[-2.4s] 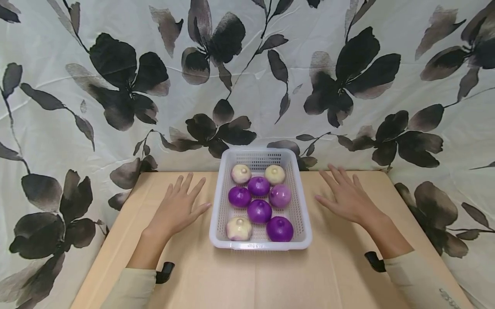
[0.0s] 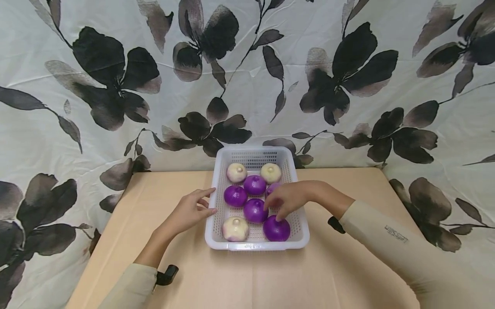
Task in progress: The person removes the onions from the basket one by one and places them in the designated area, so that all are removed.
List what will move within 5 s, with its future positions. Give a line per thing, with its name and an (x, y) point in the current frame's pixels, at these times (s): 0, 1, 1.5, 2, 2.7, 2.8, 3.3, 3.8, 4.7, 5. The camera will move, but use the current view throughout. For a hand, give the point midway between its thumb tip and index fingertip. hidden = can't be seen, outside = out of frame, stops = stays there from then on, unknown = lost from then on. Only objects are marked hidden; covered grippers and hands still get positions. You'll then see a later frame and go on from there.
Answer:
large dark purple onion: (276, 229) (276, 229) (276, 229) (277, 227) (282, 211) (285, 207) (298, 185) (313, 169) (314, 175) (313, 177)
right hand: (270, 218) (271, 231) (271, 233) (271, 231) (277, 213) (280, 207) (295, 184) (312, 165) (314, 170) (313, 172)

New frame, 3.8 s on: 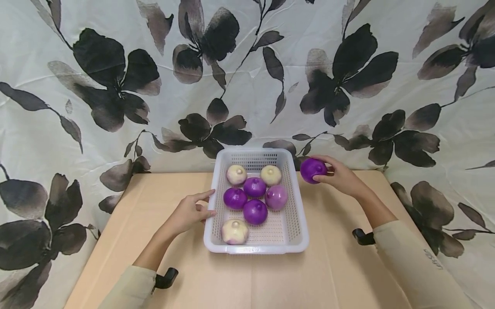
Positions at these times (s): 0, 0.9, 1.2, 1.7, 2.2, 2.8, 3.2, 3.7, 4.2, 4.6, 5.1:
right hand: (313, 167) (314, 172) (313, 174) (314, 174) (316, 173) (312, 166) (291, 172) (259, 188) (234, 212) (230, 223) (231, 229)

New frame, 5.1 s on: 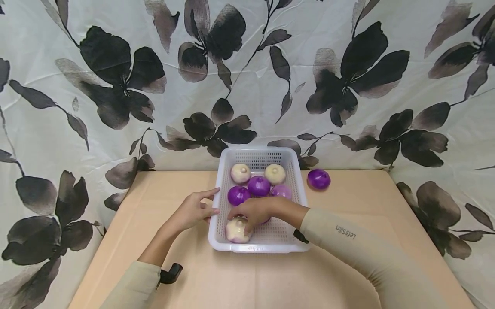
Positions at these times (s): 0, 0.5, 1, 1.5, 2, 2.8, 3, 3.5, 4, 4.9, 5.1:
large white onion: (239, 230) (239, 232) (239, 231) (240, 230) (245, 226) (278, 201) (290, 184) (324, 171) (345, 168) (346, 180) (346, 180)
right hand: (235, 228) (233, 234) (232, 236) (234, 235) (238, 231) (271, 201) (286, 184) (323, 167) (345, 162) (347, 174) (347, 174)

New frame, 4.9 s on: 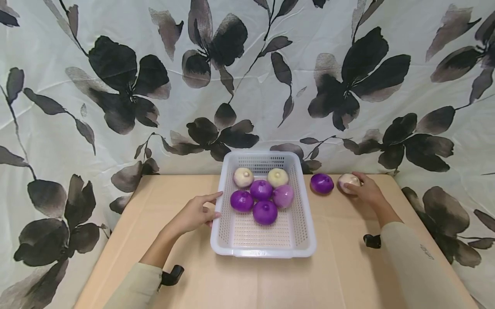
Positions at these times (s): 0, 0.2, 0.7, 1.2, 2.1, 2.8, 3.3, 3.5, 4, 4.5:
right hand: (350, 177) (350, 178) (351, 177) (352, 172) (303, 176) (265, 195) (261, 206) (260, 208) (261, 214) (259, 224)

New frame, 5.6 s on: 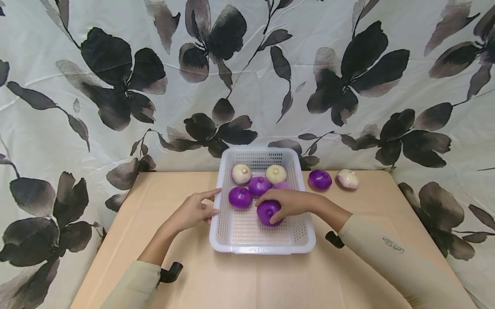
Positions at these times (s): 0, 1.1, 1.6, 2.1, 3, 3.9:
dark purple onion: (270, 213) (332, 177) (363, 165) (379, 170) (375, 180) (377, 183)
right hand: (262, 216) (329, 174) (361, 159) (383, 163) (379, 173) (384, 175)

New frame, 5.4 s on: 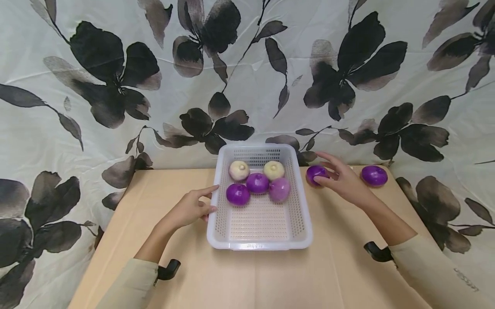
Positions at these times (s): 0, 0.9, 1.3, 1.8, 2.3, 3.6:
right hand: (315, 165) (267, 180) (271, 186) (272, 193) (270, 199) (272, 192)

